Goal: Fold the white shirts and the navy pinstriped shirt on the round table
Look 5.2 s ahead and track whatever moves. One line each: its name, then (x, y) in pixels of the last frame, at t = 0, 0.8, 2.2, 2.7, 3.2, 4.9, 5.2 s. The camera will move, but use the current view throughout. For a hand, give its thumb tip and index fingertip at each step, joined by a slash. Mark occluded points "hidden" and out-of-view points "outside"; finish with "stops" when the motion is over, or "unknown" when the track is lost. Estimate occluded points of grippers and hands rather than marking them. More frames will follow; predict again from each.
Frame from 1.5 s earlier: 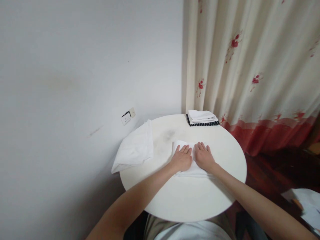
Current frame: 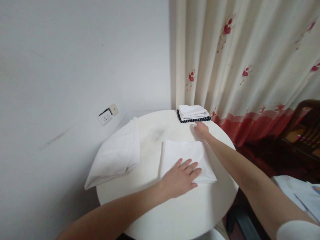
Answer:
folded white shirt: (187, 161) (187, 161) (198, 160) (199, 114) (198, 117) (194, 112) (194, 112)
stack of folded navy pinstriped and white shirts: (194, 115) (193, 115) (200, 122) (200, 122) (200, 122) (194, 122) (195, 124)
left hand: (198, 187)/(202, 171) (197, 184)/(201, 170) (178, 156)/(176, 143) (187, 112)/(185, 107) (188, 113)/(186, 107) (185, 124)/(184, 125) (172, 140)/(170, 134)
right hand: (196, 127)/(196, 124) (193, 122)/(194, 122) (209, 150)/(206, 147) (206, 110)/(206, 110) (206, 110)/(208, 107) (200, 122)/(202, 120) unknown

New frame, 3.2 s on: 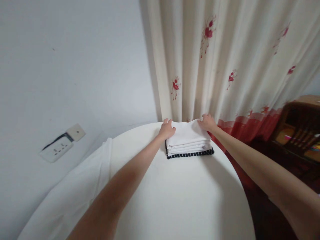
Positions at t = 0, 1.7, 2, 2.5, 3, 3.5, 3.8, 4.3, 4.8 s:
folded white shirt: (187, 134) (183, 128) stops
white button-up shirt: (67, 203) (67, 203) (67, 203) (64, 219) (65, 216) (65, 218) (104, 232) outside outside
stack of folded navy pinstriped and white shirts: (190, 151) (184, 143) (186, 145) stops
left hand: (176, 130)/(173, 122) (173, 145)/(172, 145) (156, 174)/(154, 163) (96, 192)/(96, 187) (96, 191)/(96, 189) (90, 202)/(98, 198) (119, 230)/(127, 224) outside outside
right hand: (196, 123)/(198, 120) (191, 139)/(193, 136) unknown

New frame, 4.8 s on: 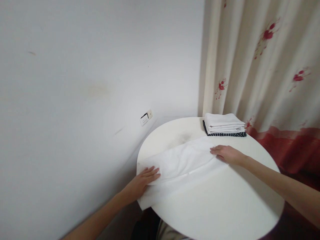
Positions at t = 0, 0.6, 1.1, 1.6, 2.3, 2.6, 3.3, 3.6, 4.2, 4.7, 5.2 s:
white button-up shirt: (182, 168) (189, 181) (187, 167) (183, 161) (181, 153) (181, 151) (180, 161) (183, 171) (183, 173) (182, 178) (186, 179)
left hand: (145, 184)/(160, 176) (148, 173)/(156, 172) (155, 129)/(154, 131) (157, 128)/(157, 129) (173, 142)/(172, 141) (171, 147)/(172, 142) (161, 192)/(171, 188) (162, 220)/(175, 216) (173, 194)/(181, 181) (169, 191)/(175, 190) outside/(189, 237)
right hand: (219, 156)/(211, 154) (239, 176)/(234, 179) (211, 122)/(208, 123) (199, 121)/(198, 122) (188, 141)/(189, 140) (192, 143)/(189, 139) (213, 188)/(203, 188) (224, 239)/(212, 228) (230, 201)/(218, 189) (216, 167)/(212, 166) (191, 131)/(194, 129)

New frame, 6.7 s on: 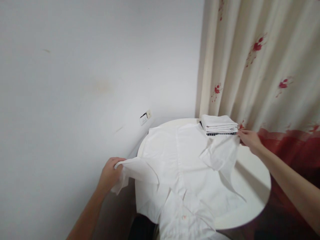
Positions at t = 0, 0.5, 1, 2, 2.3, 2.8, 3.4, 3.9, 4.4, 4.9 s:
left hand: (122, 164)/(126, 161) (154, 155)/(156, 150) (173, 175)/(178, 166) (176, 158)/(181, 154) (182, 135)/(183, 133) (186, 130)/(185, 126) (178, 131)/(177, 127) (163, 133)/(159, 130) (181, 134)/(181, 129) (190, 135)/(187, 131)

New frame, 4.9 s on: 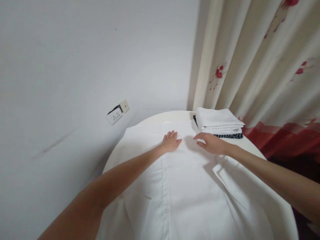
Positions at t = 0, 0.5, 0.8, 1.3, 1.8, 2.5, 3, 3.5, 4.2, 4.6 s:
white button-up shirt: (173, 190) (173, 190) (172, 189) (162, 185) (167, 185) (167, 191) (167, 190) (167, 193) stops
left hand: (181, 141)/(177, 134) (228, 186)/(228, 172) (222, 166)/(221, 170) (135, 137)/(133, 128) (130, 150)/(130, 143) (130, 154)/(132, 148) (131, 146)/(132, 139) unknown
right hand: (198, 143)/(193, 140) (248, 185)/(241, 181) (278, 194)/(269, 184) (259, 190)/(251, 181) (227, 176)/(218, 170) (213, 172)/(212, 167) (227, 207)/(215, 189) (216, 169)/(211, 168) (213, 172)/(219, 172) (215, 171)/(218, 171)

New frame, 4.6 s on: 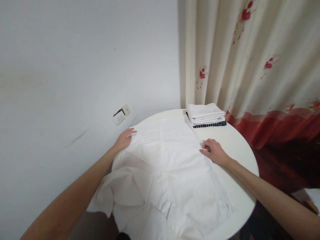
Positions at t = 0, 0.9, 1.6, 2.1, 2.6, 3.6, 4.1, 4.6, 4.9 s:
white button-up shirt: (165, 175) (168, 177) (168, 177) (168, 177) (169, 182) (168, 189) (171, 182) stops
left hand: (137, 137)/(139, 134) (149, 145)/(149, 138) (149, 145)/(149, 138) (138, 142)/(138, 138) (110, 186)/(113, 175) (116, 175)/(121, 150) (160, 171)/(162, 154) (135, 199)/(140, 194) (141, 213)/(143, 198)
right hand: (201, 150)/(204, 150) (196, 163)/(194, 150) (195, 157)/(193, 144) (190, 165)/(187, 154) (191, 166)/(188, 156) (180, 166)/(177, 156) (174, 159)/(173, 160) (172, 221)/(164, 219) (186, 235)/(175, 215)

